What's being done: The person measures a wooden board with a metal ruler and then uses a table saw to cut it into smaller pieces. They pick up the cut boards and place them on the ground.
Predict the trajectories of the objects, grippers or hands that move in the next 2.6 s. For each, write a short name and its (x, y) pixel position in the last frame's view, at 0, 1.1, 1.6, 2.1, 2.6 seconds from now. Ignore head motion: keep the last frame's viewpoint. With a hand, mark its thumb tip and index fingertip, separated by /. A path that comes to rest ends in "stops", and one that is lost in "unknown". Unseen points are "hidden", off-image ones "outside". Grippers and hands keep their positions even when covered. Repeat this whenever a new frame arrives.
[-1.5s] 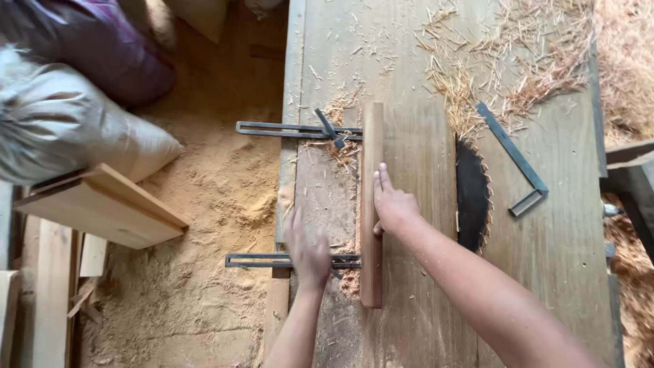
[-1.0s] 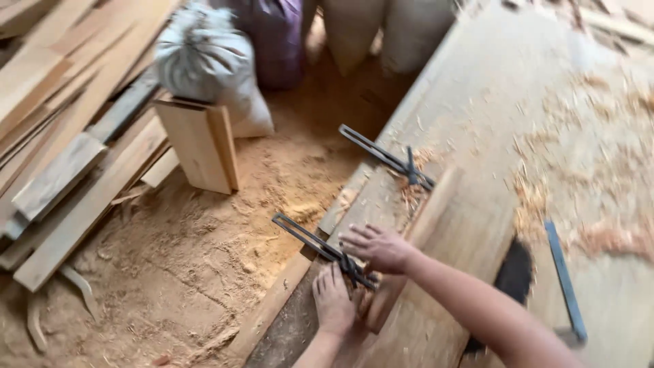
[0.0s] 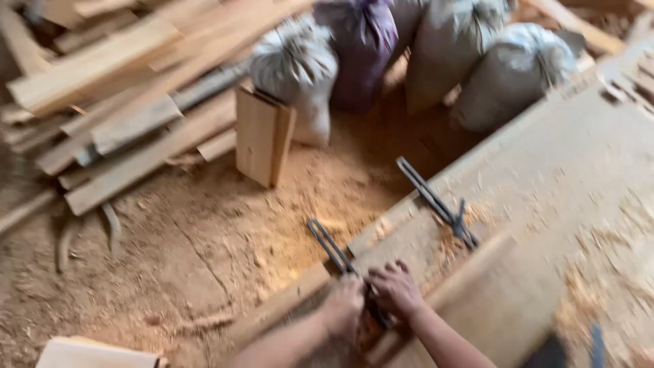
metal fence clamp wing handle: (369, 296) (402, 310) stops
left hand: (359, 321)/(357, 300) outside outside outside outside
right hand: (372, 304)/(364, 284) outside outside outside outside

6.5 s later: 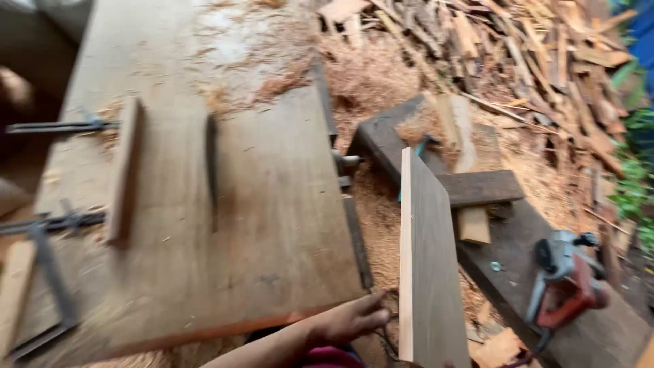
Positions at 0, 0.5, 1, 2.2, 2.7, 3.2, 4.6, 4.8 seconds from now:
wide pale wooden board: hidden (313, 322) (284, 315) (143, 360) (169, 367) outside (185, 286) (184, 286)
left hand: (383, 321)/(385, 294) outside/(292, 366) (255, 367)/(253, 354) unknown

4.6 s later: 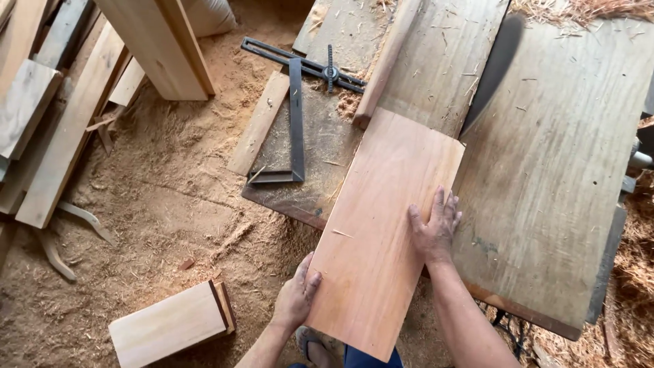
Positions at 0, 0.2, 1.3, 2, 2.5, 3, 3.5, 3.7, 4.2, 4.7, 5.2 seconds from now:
wide pale wooden board: (386, 227) (387, 226) (389, 212) (387, 210) (384, 207) (380, 202) (377, 200) (375, 198) (364, 195) (364, 195) (367, 191)
left hand: (318, 273)/(309, 251) (318, 271)/(308, 250) (321, 263)/(312, 243) (319, 261)/(310, 241) (315, 259)/(306, 239) (314, 253)/(304, 233) (312, 246)/(301, 232) (310, 243)/(300, 234) (305, 249)/(297, 242) (302, 247)/(296, 242) (307, 242)/(299, 240)
right hand: (411, 206)/(446, 187) (410, 213)/(455, 198) (404, 210)/(449, 194) (403, 209)/(448, 194) (398, 207)/(444, 192) (397, 202)/(442, 188) (395, 198)/(440, 184) (394, 195)/(439, 182) (392, 195)/(435, 180) (393, 191)/(438, 178) (394, 188)/(439, 174)

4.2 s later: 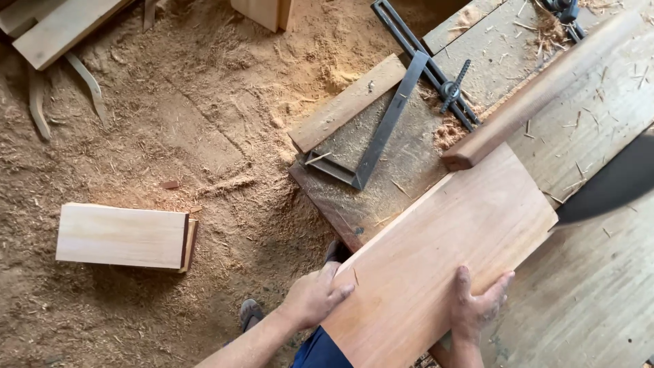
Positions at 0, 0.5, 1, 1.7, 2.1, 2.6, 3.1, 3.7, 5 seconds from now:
wide pale wooden board: (434, 256) (434, 255) (441, 254) (455, 257) (458, 246) (465, 236) (463, 234) (465, 222) (484, 217)
left hand: (351, 286)/(339, 267) (351, 283)/(339, 267) (357, 280)/(343, 267) (450, 285)/(460, 252) (455, 277)/(463, 245) (462, 265)/(471, 235) (462, 263)/(469, 233) (461, 276)/(471, 243) (399, 314)/(456, 275)
right hand: (461, 268)/(512, 275) (463, 264)/(515, 274) (467, 262)/(519, 271) (467, 290)/(512, 289) (460, 292)/(500, 289) (468, 280)/(508, 279) (468, 275)/(510, 274) (459, 283)/(492, 278) (465, 281)/(503, 273)

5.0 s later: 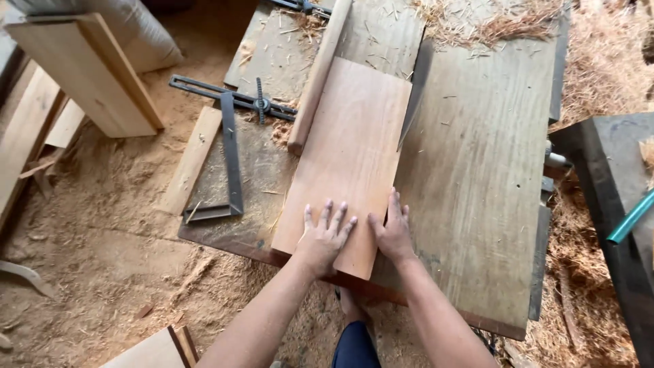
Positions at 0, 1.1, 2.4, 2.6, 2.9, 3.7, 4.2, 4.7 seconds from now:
wide pale wooden board: (347, 164) (363, 140) (382, 128) (381, 121) (380, 122) (377, 107) (381, 92) (371, 77)
left hand: (332, 277)/(352, 218) (346, 245)/(366, 189) (350, 231)/(374, 171) (349, 224)/(373, 168) (351, 219)/(375, 161) (352, 207)/(374, 147) (352, 194)/(377, 136) (349, 183)/(375, 127)
right hand: (370, 219)/(394, 194) (382, 222)/(400, 197) (422, 244)/(442, 224) (428, 247)/(448, 231) (428, 250)/(448, 234) (427, 252)/(446, 236) (425, 250)/(444, 234) (423, 258)/(441, 237)

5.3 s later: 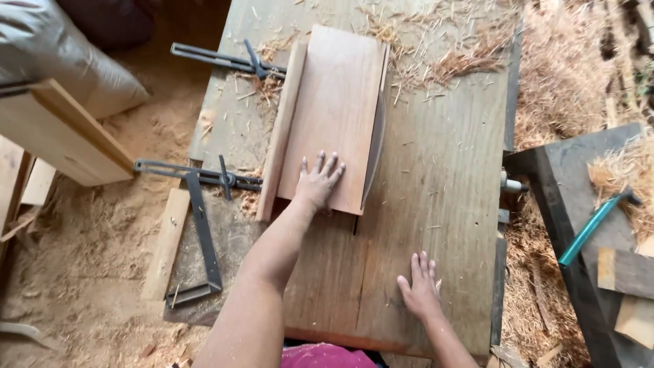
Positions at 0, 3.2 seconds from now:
wide pale wooden board: (334, 118) (271, 3)
left hand: (326, 217)/(344, 163) (246, 21)/(249, 26)
right hand: (400, 275)/(417, 251) (395, 297)/(418, 270)

